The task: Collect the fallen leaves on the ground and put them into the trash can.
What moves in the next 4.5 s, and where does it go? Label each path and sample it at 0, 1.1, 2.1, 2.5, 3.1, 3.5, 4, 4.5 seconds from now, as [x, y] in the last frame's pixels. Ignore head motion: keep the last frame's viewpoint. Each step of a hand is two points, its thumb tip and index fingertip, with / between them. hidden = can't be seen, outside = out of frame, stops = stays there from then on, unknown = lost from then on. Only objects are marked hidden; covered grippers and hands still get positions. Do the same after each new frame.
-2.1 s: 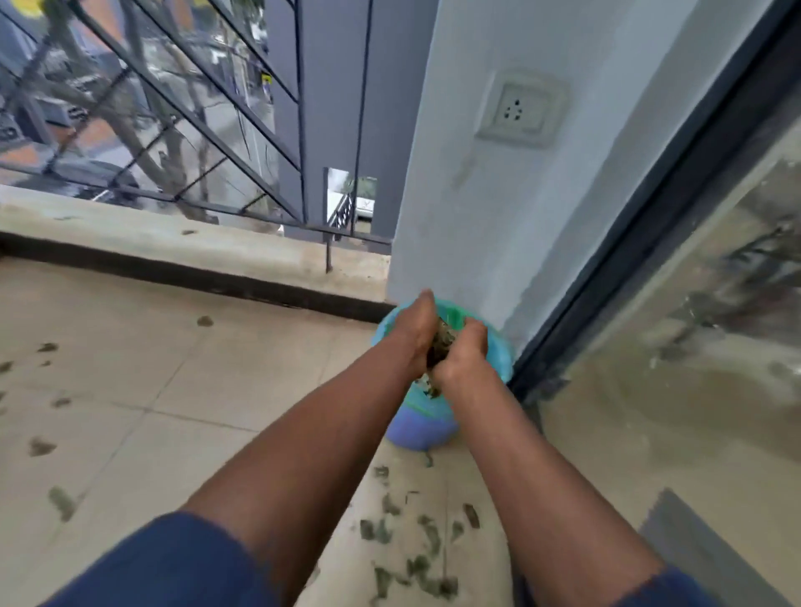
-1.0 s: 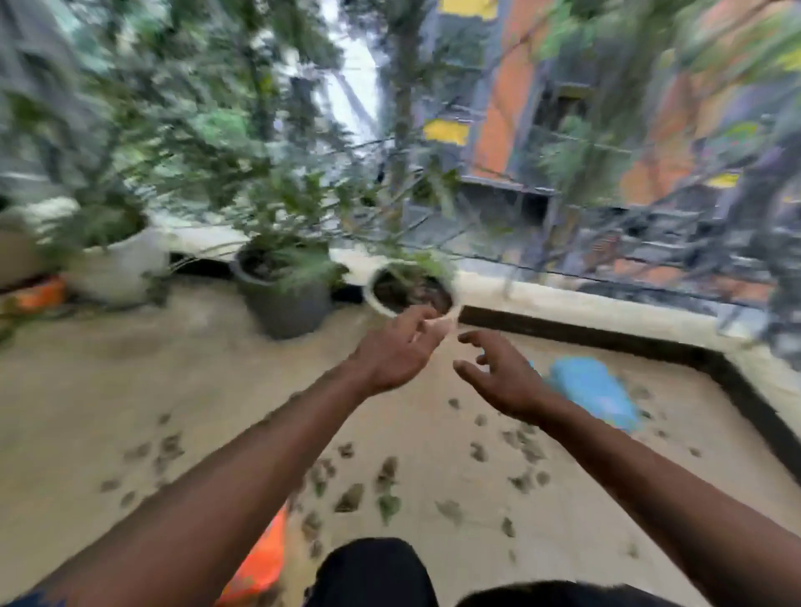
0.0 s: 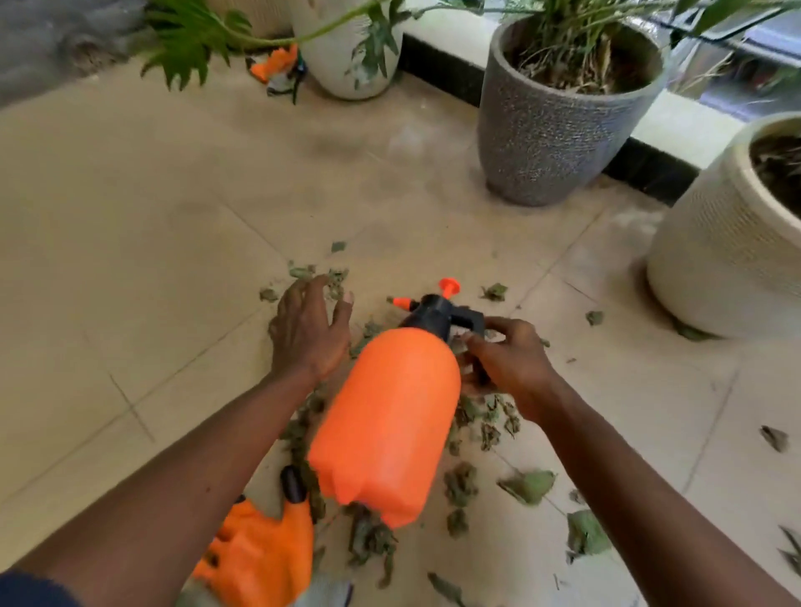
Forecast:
orange pump spray bottle: [392, 413] [392, 216] stops
bunch of dry green leaves: [466, 411] [401, 361] [428, 380] [432, 374] [431, 369] [413, 390] [432, 387] [449, 364]
left hand: [345, 295]/[325, 279] [321, 279]/[280, 249] [399, 340]/[363, 308] [424, 379]/[408, 321] [421, 370]/[398, 319] [389, 338]/[364, 310] [432, 360]/[421, 325] [399, 323]/[446, 316]
right hand: [470, 335]/[469, 323] [464, 346]/[484, 326] [464, 364]/[483, 332] [482, 298]/[502, 279] [515, 320]/[547, 297] [393, 344]/[402, 306] [442, 351]/[443, 326] [478, 332]/[458, 321]

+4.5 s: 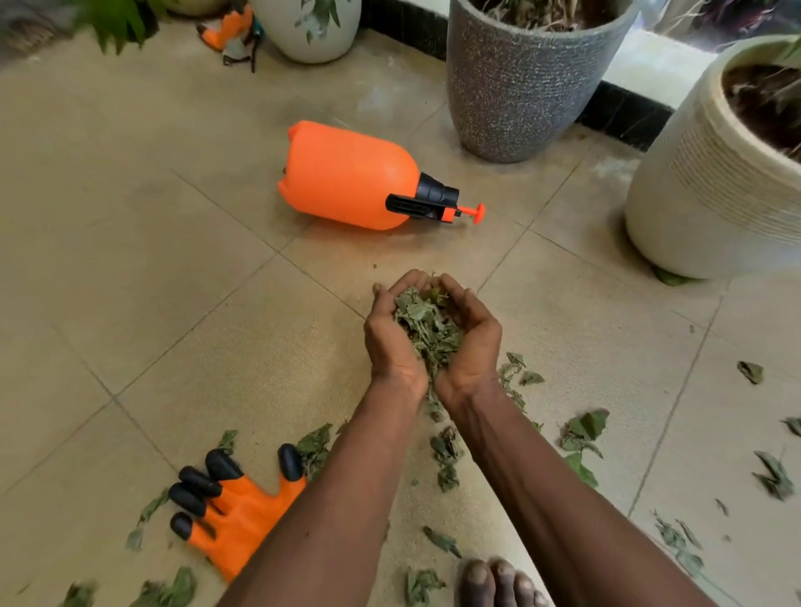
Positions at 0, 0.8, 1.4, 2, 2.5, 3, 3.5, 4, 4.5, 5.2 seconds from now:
bunch of dry green leaves: [578, 434] [578, 434] [578, 434] [578, 434] [578, 434] [578, 434] [578, 434] [578, 434] [474, 408] [529, 462]

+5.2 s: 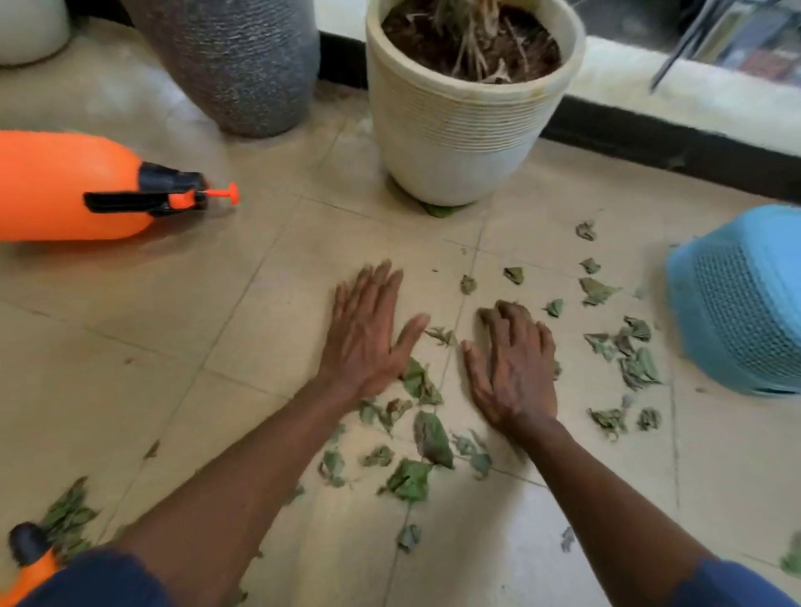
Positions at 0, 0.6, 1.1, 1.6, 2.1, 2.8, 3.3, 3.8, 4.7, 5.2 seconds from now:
bunch of dry green leaves: [419, 419] [425, 385] [416, 386] [412, 384] [400, 375] [398, 372] [418, 392] [407, 429] [402, 436] [412, 420]
left hand: [421, 316]/[398, 271] [491, 272]/[474, 241] [482, 335]/[506, 298] [420, 330]/[423, 267] [421, 320]/[422, 264] [421, 320]/[420, 271] [372, 342]/[378, 309] [413, 369]/[402, 314] [388, 388]/[367, 334] [396, 413]/[415, 384]
right hand: [472, 339]/[489, 314] [477, 337]/[490, 310] [490, 340]/[500, 323] [547, 269]/[576, 246] [451, 330]/[462, 288] [419, 373]/[437, 329] [479, 378]/[521, 346] [549, 474]/[606, 465] [453, 410]/[461, 376] [420, 429]/[430, 389]

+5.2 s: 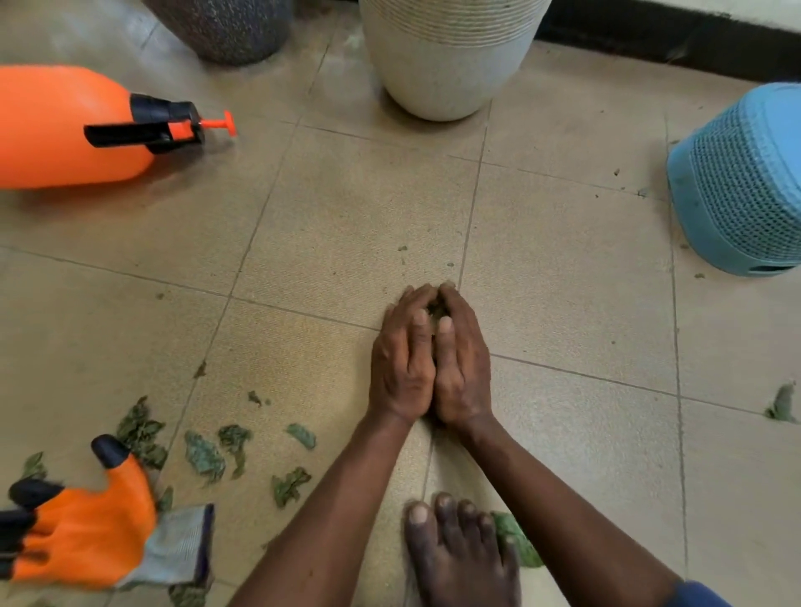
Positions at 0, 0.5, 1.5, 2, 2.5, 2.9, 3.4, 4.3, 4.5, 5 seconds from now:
bunch of dry green leaves: [434, 319] [454, 297] hidden hidden hidden hidden hidden hidden hidden hidden
left hand: [421, 310]/[433, 289] [430, 267]/[441, 246] unknown
right hand: [444, 323]/[447, 292] [497, 252]/[452, 252] unknown

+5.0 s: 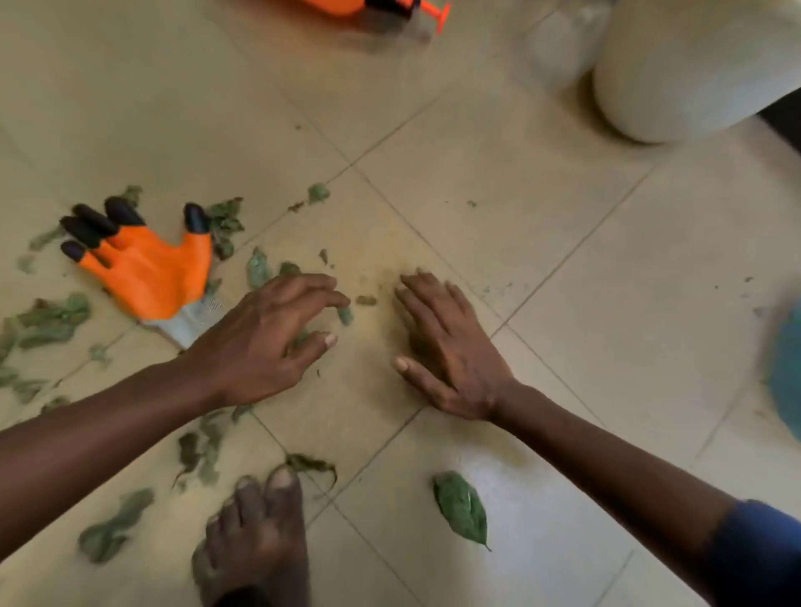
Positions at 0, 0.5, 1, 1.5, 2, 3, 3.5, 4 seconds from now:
orange gardening glove with black fingertips: [153, 272] [153, 272] [153, 272] [128, 250] [63, 173] [246, 172] stops
bunch of dry green leaves: [275, 275] [275, 275] [240, 295] [227, 289] [144, 293] [232, 330] [194, 368] [192, 349]
left hand: [333, 335]/[348, 302] [336, 352]/[345, 316] [247, 310]/[221, 261] [127, 265]/[100, 238] [29, 177]/outside [238, 309]/[223, 249] [188, 391]/[172, 320] [138, 459]/[120, 404]
right hand: [397, 357]/[404, 285] [380, 321]/[398, 241] [281, 329]/[301, 260] [286, 289]/[305, 239] [184, 318]/[169, 251] [268, 332]/[287, 267] [293, 480]/[245, 374] [298, 328]/[346, 265]

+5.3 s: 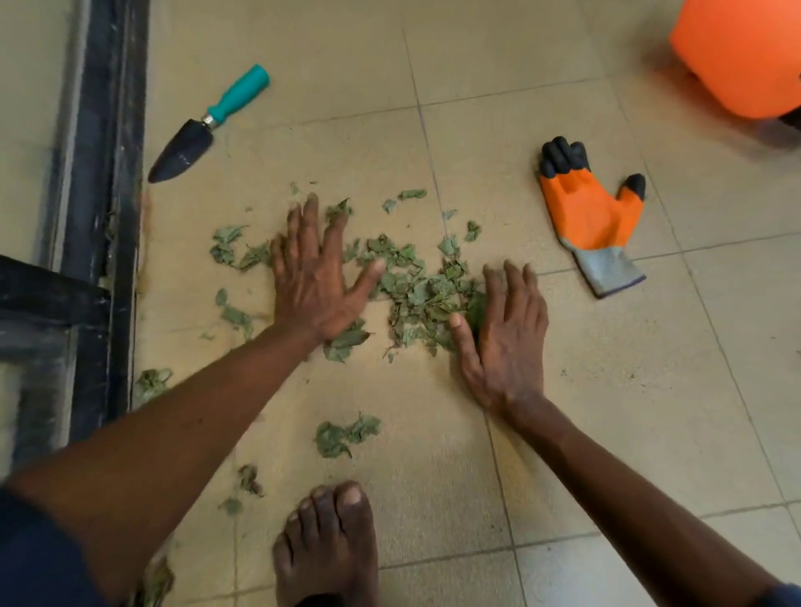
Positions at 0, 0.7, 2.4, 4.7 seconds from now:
bunch of dry green leaves: [419, 294] [405, 290] [453, 228] hidden
left hand: [382, 262]/[341, 211] [368, 227]/[332, 177] [427, 211]/[438, 189] unknown
right hand: [456, 311]/[494, 267] [436, 302]/[468, 250] [479, 192]/[454, 179] unknown

